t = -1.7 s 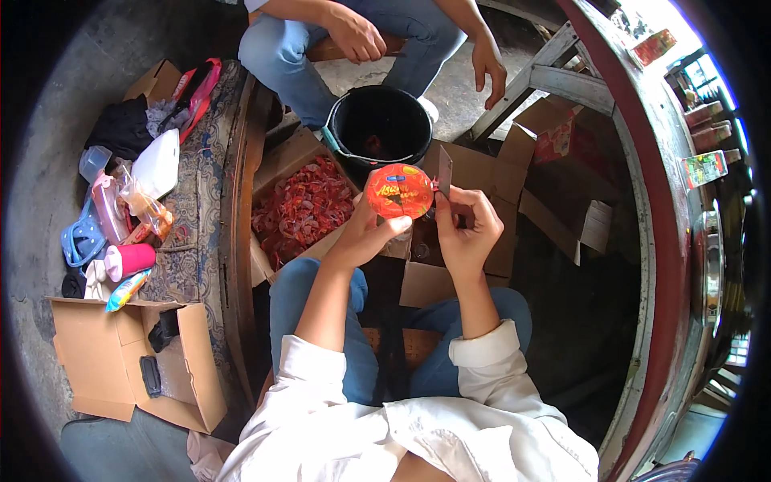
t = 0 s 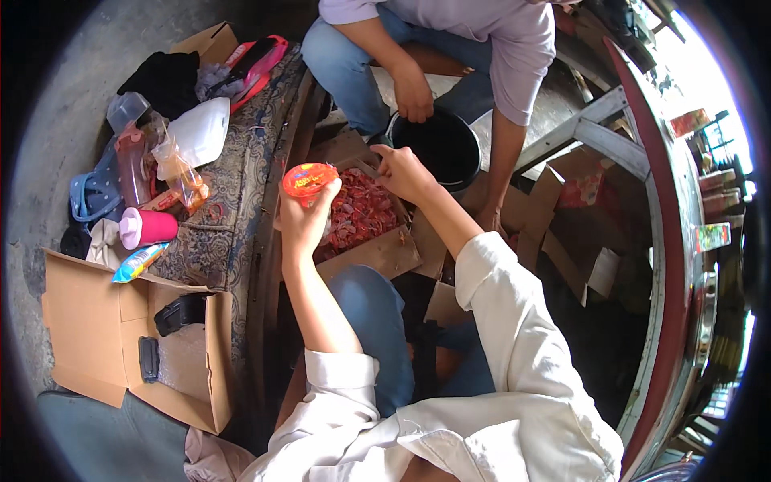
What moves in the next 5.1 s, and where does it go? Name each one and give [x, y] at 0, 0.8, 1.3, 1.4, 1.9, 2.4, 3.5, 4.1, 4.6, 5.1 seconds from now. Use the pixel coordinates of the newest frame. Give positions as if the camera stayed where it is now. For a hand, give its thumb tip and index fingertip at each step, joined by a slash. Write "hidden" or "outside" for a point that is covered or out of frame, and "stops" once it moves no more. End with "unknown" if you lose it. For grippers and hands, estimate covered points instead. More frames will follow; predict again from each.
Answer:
plastic drink cup with orange lid: [310, 186] [326, 179] [333, 180] [326, 180] [323, 170] [333, 174] [298, 172] [307, 168] [314, 166] [322, 168]
metal cutter blade: hidden [351, 142] [356, 138] [350, 136] [350, 140] [359, 128] [353, 131] [344, 143] stops
left hand: [334, 182]/[313, 172] [356, 197]/[327, 160] [357, 202]/[333, 163] [354, 201]/[331, 163] [337, 177]/[319, 155] [344, 178]/[330, 161] [307, 169]/[295, 162] [325, 170]/[297, 156] [333, 170]/[307, 155] [339, 176]/[309, 157]
right hand: [378, 177]/[372, 146] [360, 168]/[362, 162] [366, 156]/[369, 154] [365, 155]/[369, 153] [363, 160]/[368, 161] [373, 148]/[376, 148] [361, 149]/[368, 143] [358, 162]/[361, 144] [355, 168]/[352, 153] [357, 163]/[351, 146]

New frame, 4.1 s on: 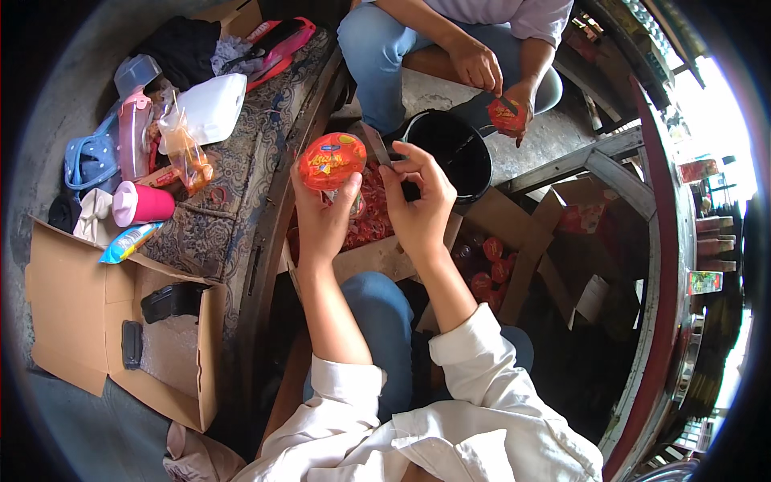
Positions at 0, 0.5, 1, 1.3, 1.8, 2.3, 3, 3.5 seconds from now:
plastic drink cup with orange lid: [333, 165] [341, 165] [349, 169] [357, 173] [359, 181] [360, 182] [369, 173] [361, 169]
metal cutter blade: [377, 146] [377, 148] [377, 143] [382, 144] [385, 148] [389, 152] [402, 136] [404, 140]
left hand: [353, 171]/[322, 151] [363, 173]/[334, 151] [368, 180]/[336, 154] [373, 189]/[346, 156] [374, 204]/[355, 158] [387, 203]/[356, 158] [389, 194]/[358, 153] [389, 188]/[363, 150]
right hand: [389, 168]/[396, 150] [385, 173]/[386, 158] [388, 169]/[386, 150] [396, 170]/[392, 150] [401, 172]/[396, 152] [401, 175]/[399, 158] [408, 163]/[409, 149] [402, 167]/[409, 152]

